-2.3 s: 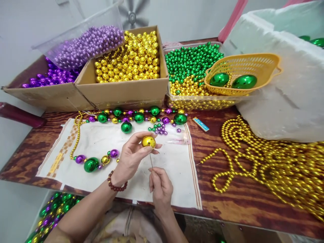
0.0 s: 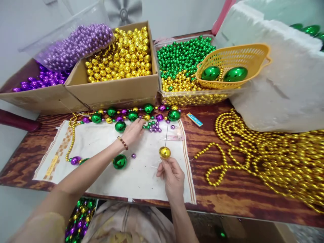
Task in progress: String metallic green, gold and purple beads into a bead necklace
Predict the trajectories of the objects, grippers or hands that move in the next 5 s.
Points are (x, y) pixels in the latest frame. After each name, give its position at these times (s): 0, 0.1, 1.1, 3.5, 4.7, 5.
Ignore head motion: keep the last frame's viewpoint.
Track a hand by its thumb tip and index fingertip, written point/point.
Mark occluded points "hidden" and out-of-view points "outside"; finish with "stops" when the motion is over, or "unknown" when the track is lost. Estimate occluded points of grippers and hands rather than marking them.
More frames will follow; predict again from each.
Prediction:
large gold bead: (165, 153) (165, 152) (151, 162) (147, 152) (145, 171) (144, 170)
long beading needle with thread: (167, 137) (167, 136) (146, 149) (144, 138) (141, 150) (140, 149)
small green bead: hidden hidden (133, 129) (145, 144) (143, 162) (142, 161)
large purple bead: hidden hidden hidden (90, 99) (129, 133) (130, 132)
left hand: (143, 129)/(147, 125) (143, 129)/(146, 125) (132, 126)/(136, 125) (87, 98)/(93, 92) (127, 130)/(130, 124) (126, 130)/(130, 124)
right hand: (163, 160)/(162, 163) (162, 161)/(161, 163) (154, 171)/(154, 178) (148, 158)/(149, 167) (147, 178)/(145, 185) (146, 177)/(144, 184)

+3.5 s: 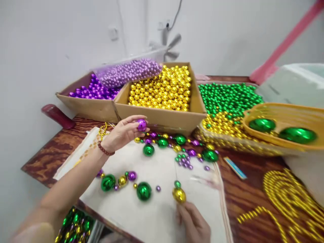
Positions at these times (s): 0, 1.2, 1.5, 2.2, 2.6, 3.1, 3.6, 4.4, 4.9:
large gold bead: (179, 195) (176, 221) (174, 219) (178, 212) (196, 222) (211, 228) (213, 226) (199, 222) (197, 220)
long beading needle with thread: (176, 175) (170, 189) (169, 187) (176, 200) (193, 204) (202, 189) (203, 184) (186, 175) (184, 174)
small green bead: (178, 184) (172, 206) (171, 204) (176, 196) (193, 208) (205, 215) (207, 212) (192, 204) (191, 202)
large purple bead: (141, 125) (177, 173) (176, 172) (183, 186) (193, 195) (204, 201) (204, 198) (188, 186) (186, 186)
left hand: (140, 124)/(144, 118) (178, 171)/(177, 163) (175, 169)/(175, 161) (182, 186)/(181, 176) (195, 186)/(200, 182) (222, 130)/(225, 133) (225, 132)/(227, 133) (191, 161)/(195, 162) (186, 163)/(189, 162)
right hand: (182, 205)/(179, 216) (178, 233)/(174, 242) (177, 231)/(172, 240) (177, 225)/(171, 226) (196, 229)/(189, 234) (212, 235)/(202, 241) (215, 235)/(205, 241) (204, 236)/outside (202, 234)/(196, 242)

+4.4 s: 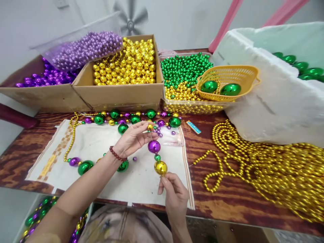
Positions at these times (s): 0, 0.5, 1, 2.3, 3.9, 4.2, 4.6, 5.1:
large gold bead: (160, 167) (160, 167) (153, 162) (150, 172) stops
long beading needle with thread: (152, 138) (151, 138) (153, 150) (193, 155) hidden outside outside (261, 199)
small green bead: (157, 158) (158, 157) (153, 152) hidden hidden hidden hidden (157, 175)
large purple bead: (154, 146) (153, 146) (152, 142) (161, 159) hidden hidden hidden (166, 179)
small gold bead: (150, 127) (148, 128) (151, 135) (169, 158) hidden hidden hidden (178, 185)
large green bead: (123, 128) (123, 128) (123, 128) (123, 128) (123, 128) (123, 128) (211, 185) (171, 148)
left hand: (150, 124)/(153, 124) (147, 126)/(150, 125) (153, 132)/(155, 132) (177, 158)/(171, 160) (163, 167)/(163, 168) (178, 174)/(173, 165) (214, 195)/(215, 183) (173, 144)/(176, 145)
right hand: (164, 175)/(161, 182) (163, 175)/(161, 182) (153, 169)/(151, 175) (185, 153)/(184, 156) unknown

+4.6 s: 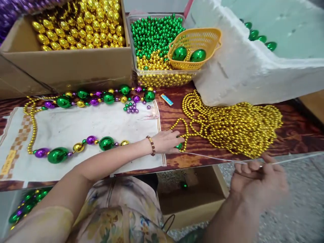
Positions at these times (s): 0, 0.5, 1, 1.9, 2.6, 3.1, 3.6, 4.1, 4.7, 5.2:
long beading needle with thread: (286, 160) (210, 143) (152, 131) (138, 134) (130, 136) (133, 135) (133, 137) (137, 120) (159, 113) (146, 119)
large green bead: (179, 144) (147, 121) (137, 121) (126, 112) (124, 111) (131, 117) (136, 127) (141, 129) (157, 130) (151, 133)
left hand: (181, 151)/(183, 142) (145, 113)/(149, 115) (131, 115)/(136, 109) (113, 102)/(120, 102) (111, 99)/(121, 103) (115, 107)/(120, 106) (122, 122)/(128, 114) (133, 121)/(139, 119) (152, 108)/(153, 111) (134, 101)/(139, 100)
right hand: (262, 161)/(268, 159) (267, 165)/(281, 160) (159, 135)/(158, 135) (141, 151)/(137, 147) (136, 153)/(131, 150) (135, 146)/(131, 145) (135, 141)/(131, 141) (139, 138)/(139, 140) (155, 139)/(153, 143) (153, 142)/(152, 147)

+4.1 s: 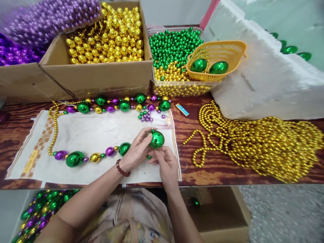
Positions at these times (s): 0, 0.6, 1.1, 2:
long beading needle with thread: (153, 131) (177, 125) (163, 130) (152, 130)
large green bead: (156, 140) (174, 143) (167, 145) (160, 148)
small light purple bead: hidden hidden (153, 115) (146, 117)
left hand: (152, 133)/(157, 130) (167, 118)/(167, 121) (153, 112)/(157, 111) (147, 113)/(151, 115)
right hand: (156, 150)/(154, 152) (172, 152)/(170, 157) (170, 156)/(169, 161) (166, 158)/(164, 165)

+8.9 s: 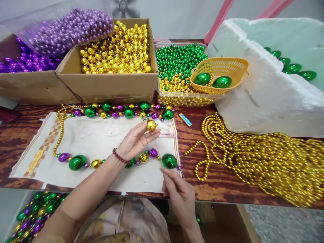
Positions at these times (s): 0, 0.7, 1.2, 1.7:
long beading needle with thread: (159, 157) (160, 153) (197, 133) (234, 126)
large gold bead: (151, 126) (155, 132) (194, 154) (215, 147)
left hand: (148, 122)/(152, 122) (155, 130)/(157, 125) (169, 150)/(173, 139) (151, 140)/(155, 140)
right hand: (166, 176)/(159, 170) (165, 170)/(159, 168) (190, 167)/(186, 165) (205, 154)/(206, 155)

